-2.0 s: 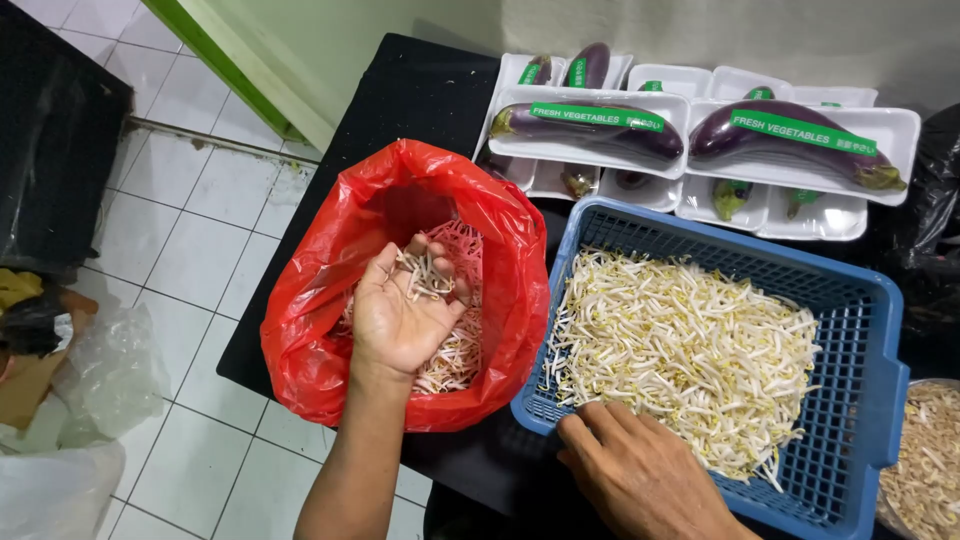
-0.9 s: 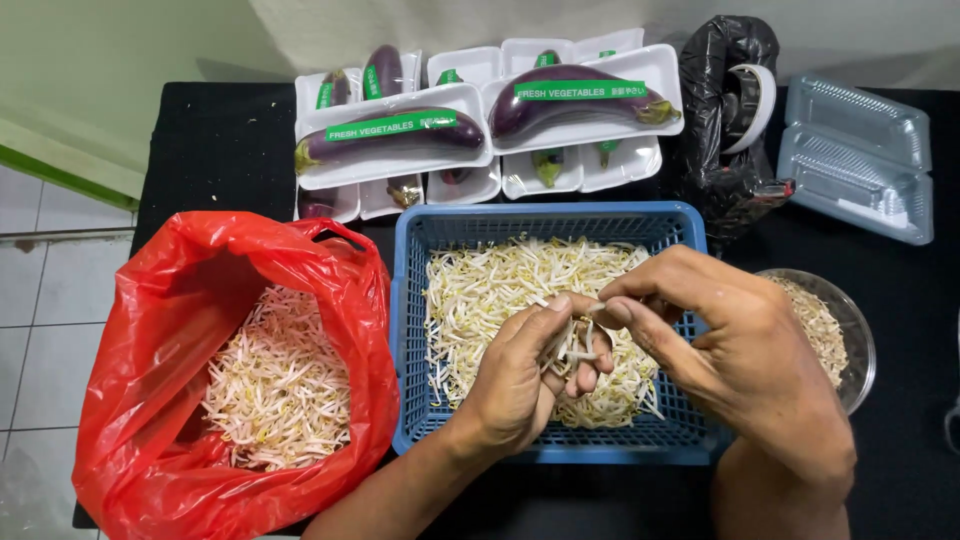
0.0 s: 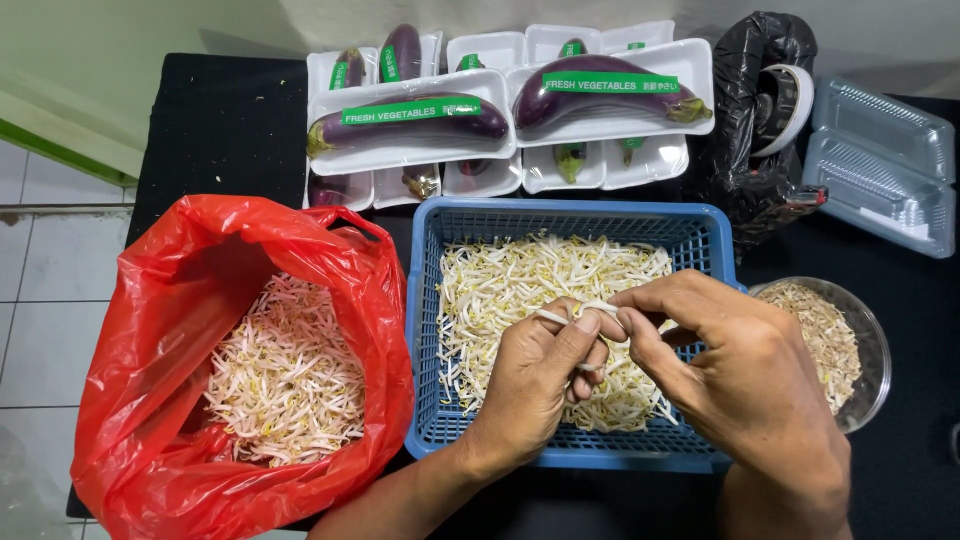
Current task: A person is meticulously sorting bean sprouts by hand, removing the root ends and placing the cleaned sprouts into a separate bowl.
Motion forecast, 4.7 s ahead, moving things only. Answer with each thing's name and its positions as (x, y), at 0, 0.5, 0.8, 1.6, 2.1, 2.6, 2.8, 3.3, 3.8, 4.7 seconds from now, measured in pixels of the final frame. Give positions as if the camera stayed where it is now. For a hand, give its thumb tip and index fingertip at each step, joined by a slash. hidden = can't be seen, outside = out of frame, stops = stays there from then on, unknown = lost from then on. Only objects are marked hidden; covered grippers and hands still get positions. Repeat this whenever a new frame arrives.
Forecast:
handful of bean sprouts: (582, 327) (583, 353) (592, 364) (615, 383) (616, 402) (592, 375) (585, 375) (630, 402) (624, 381) (582, 365)
left hand: (593, 315)/(619, 340) (599, 312)/(614, 348) (614, 329)/(639, 358) (623, 345)/(671, 353) (637, 362)/(681, 408) (597, 328)/(648, 339) (593, 325)/(644, 334) (662, 406)/(653, 433) (661, 393)/(677, 383) (594, 321)/(630, 329)
right hand: (624, 319)/(621, 310) (626, 313)/(638, 325) (794, 314)/(791, 343) (676, 375)/(670, 359) (668, 318)/(668, 330) (658, 327)/(659, 338) (670, 330)/(674, 352) (681, 389)/(653, 343) (685, 369)/(670, 356) (806, 357)/(810, 337)

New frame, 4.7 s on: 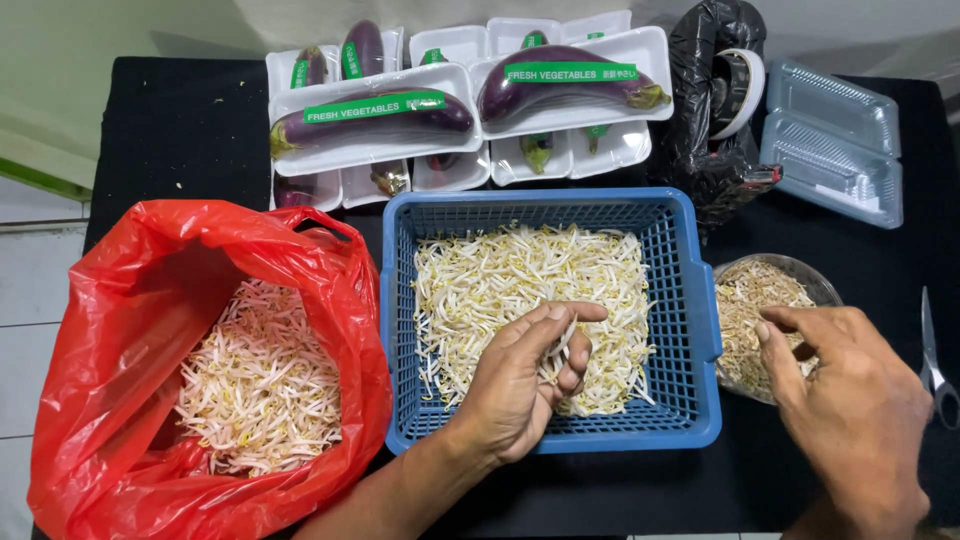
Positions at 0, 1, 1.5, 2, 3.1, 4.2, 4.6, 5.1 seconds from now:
handful of bean sprouts: (557, 353) (580, 382) (578, 366) (595, 372) (570, 371) (575, 370) (556, 362) (552, 357)
left hand: (566, 308)/(601, 313) (597, 333)/(636, 354) (593, 330)/(632, 327) (615, 340)/(630, 382) (582, 320)/(618, 316) (588, 319)/(603, 343) (534, 293)/(612, 302) (522, 290)/(598, 284)
right hand: (771, 330)/(774, 311) (619, 375)/(597, 356) (629, 345)/(626, 337) (619, 340)/(626, 352) (621, 328)/(618, 314) (606, 322)/(613, 332) (754, 321)/(754, 328) (571, 384)/(585, 366)

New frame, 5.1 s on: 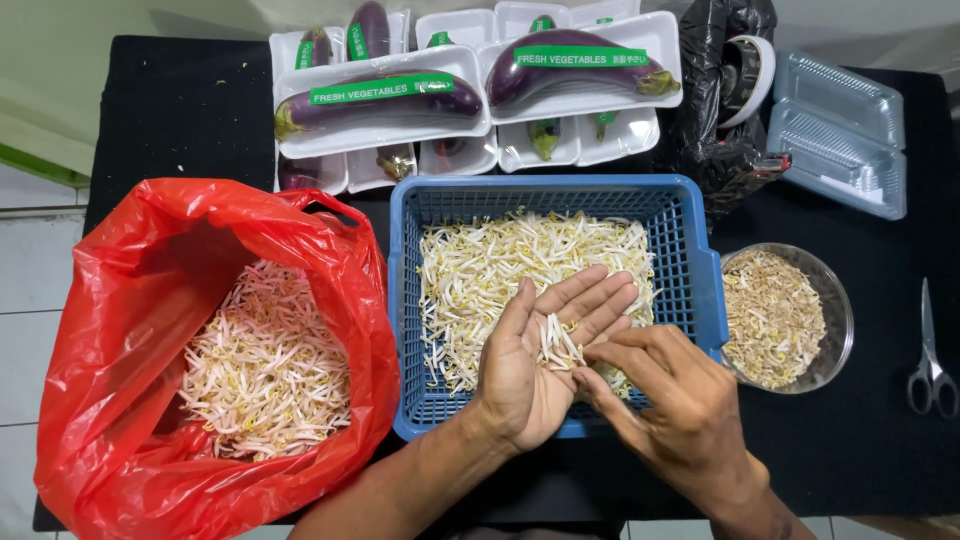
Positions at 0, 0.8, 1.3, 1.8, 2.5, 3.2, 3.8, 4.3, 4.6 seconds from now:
handful of bean sprouts: (558, 343) (597, 357) (593, 353) (566, 357) (576, 360) (567, 355) (573, 364) (577, 365) (563, 355)
left hand: (529, 276)/(605, 271) (616, 329)/(622, 343) (621, 331)/(624, 352) (533, 280)/(622, 306) (532, 278)/(630, 281) (574, 305)/(611, 309) (599, 322)/(598, 325) (605, 330)/(606, 333) (514, 280)/(612, 287)
right hand: (578, 370)/(593, 352) (647, 321)/(638, 274) (621, 326)/(618, 324) (728, 303)/(724, 331) (610, 366)/(611, 341) (621, 322)/(608, 319) (609, 341)/(608, 313) (623, 316)/(628, 325) (780, 317)/(782, 314)

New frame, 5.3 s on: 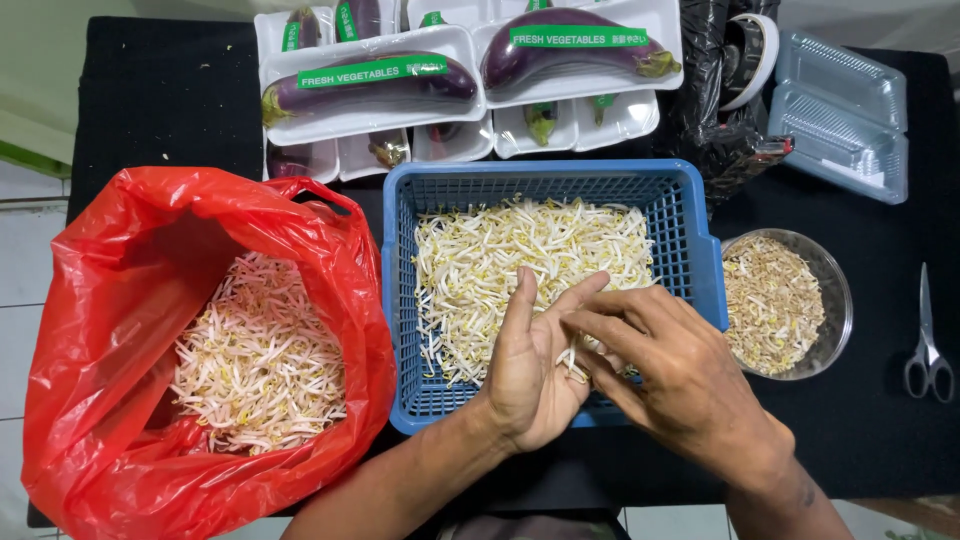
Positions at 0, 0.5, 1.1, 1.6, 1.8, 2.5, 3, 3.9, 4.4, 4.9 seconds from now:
handful of bean sprouts: (571, 357) (570, 354) (578, 347) (562, 347) (571, 346) (575, 351) (592, 344) (564, 347) (579, 353) (591, 344)
left hand: (519, 270)/(606, 277) (539, 277)/(619, 279) (606, 311)/(606, 305) (546, 275)/(597, 300) (520, 269)/(615, 276) (542, 274)/(623, 285) (616, 328)/(616, 303) (535, 275)/(613, 293) (548, 276)/(630, 284) (610, 319)/(617, 311)
right hand: (576, 354)/(576, 321) (581, 348)/(582, 328) (618, 302)/(626, 301) (695, 291)/(684, 304) (800, 307)/(806, 274) (602, 355)/(609, 340) (624, 321)/(616, 299) (734, 293)/(713, 310) (605, 349)/(600, 318) (629, 315)/(636, 317)

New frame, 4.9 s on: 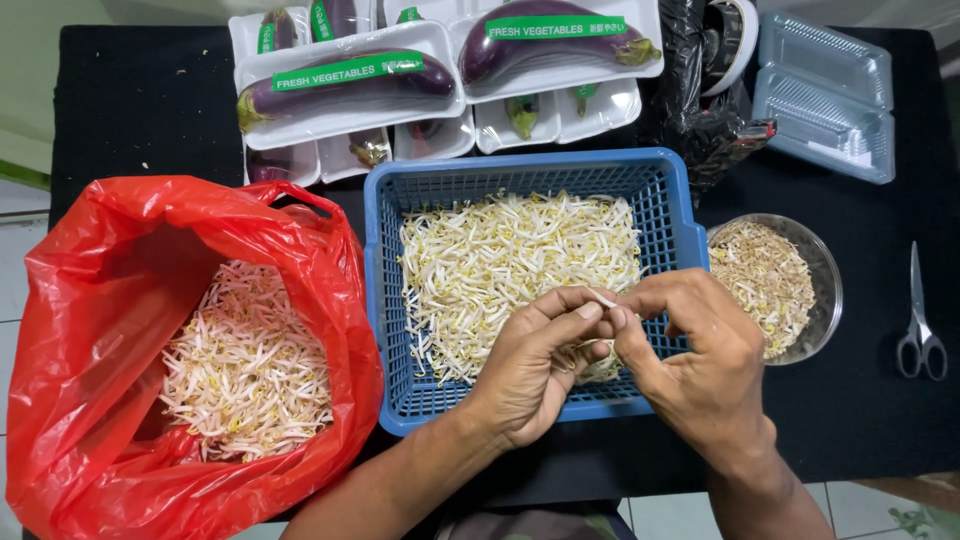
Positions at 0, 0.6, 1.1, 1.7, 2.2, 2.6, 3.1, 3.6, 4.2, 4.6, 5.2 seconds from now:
handful of bean sprouts: (579, 337) (583, 358) (558, 351) (561, 341) (575, 322) (575, 318) (581, 314) (577, 313) (564, 304) stops
left hand: (598, 311)/(605, 303) (601, 306)/(609, 341) (541, 274)/(600, 316) (500, 264)/(592, 250) (587, 311)/(602, 298) (564, 287)/(596, 277) (599, 309)/(594, 305) (598, 308)/(585, 311) (572, 294)/(570, 290) (568, 297)/(561, 289) (573, 302)/(565, 295)
right hand: (615, 307)/(622, 309) (617, 326)/(617, 315) (639, 293)/(647, 330) (581, 364)/(591, 332) (612, 304)/(619, 306) (612, 314)/(610, 303) (609, 305)/(611, 301) (600, 297)/(612, 309) (597, 308)/(599, 306) (582, 299)/(590, 298) (582, 302)/(585, 304)

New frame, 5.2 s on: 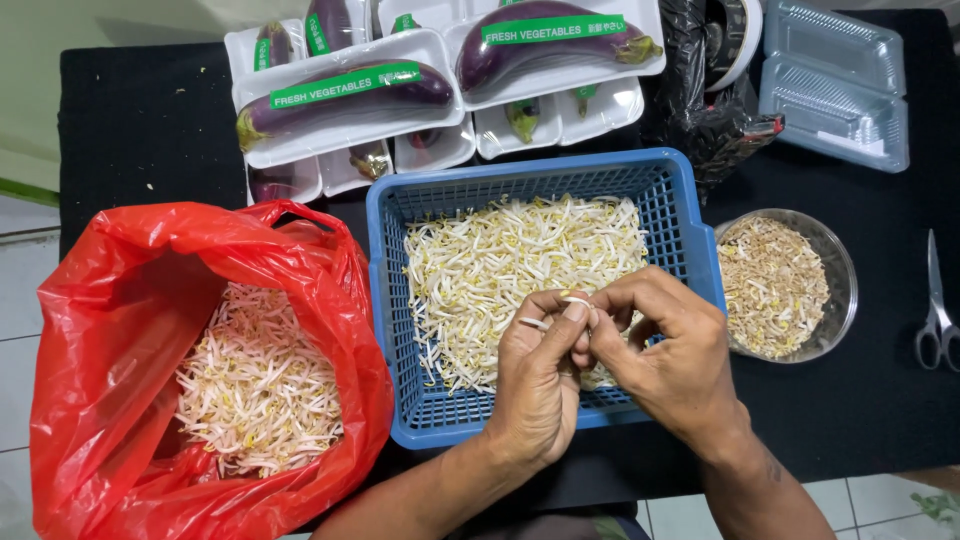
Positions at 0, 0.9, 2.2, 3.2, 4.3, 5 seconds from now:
handful of bean sprouts: (564, 315) (581, 330) (590, 318) (587, 335) (600, 326) (581, 335)
left hand: (579, 310)/(570, 302) (568, 290)/(619, 273) (577, 306)/(585, 305) (518, 286)/(607, 259) (589, 310)/(599, 322) (520, 290)/(600, 267)
right hand: (587, 312)/(590, 312) (769, 284)/(757, 276) (602, 316)/(610, 305) (618, 366)/(633, 344) (623, 328)/(616, 328) (752, 295)/(768, 294)

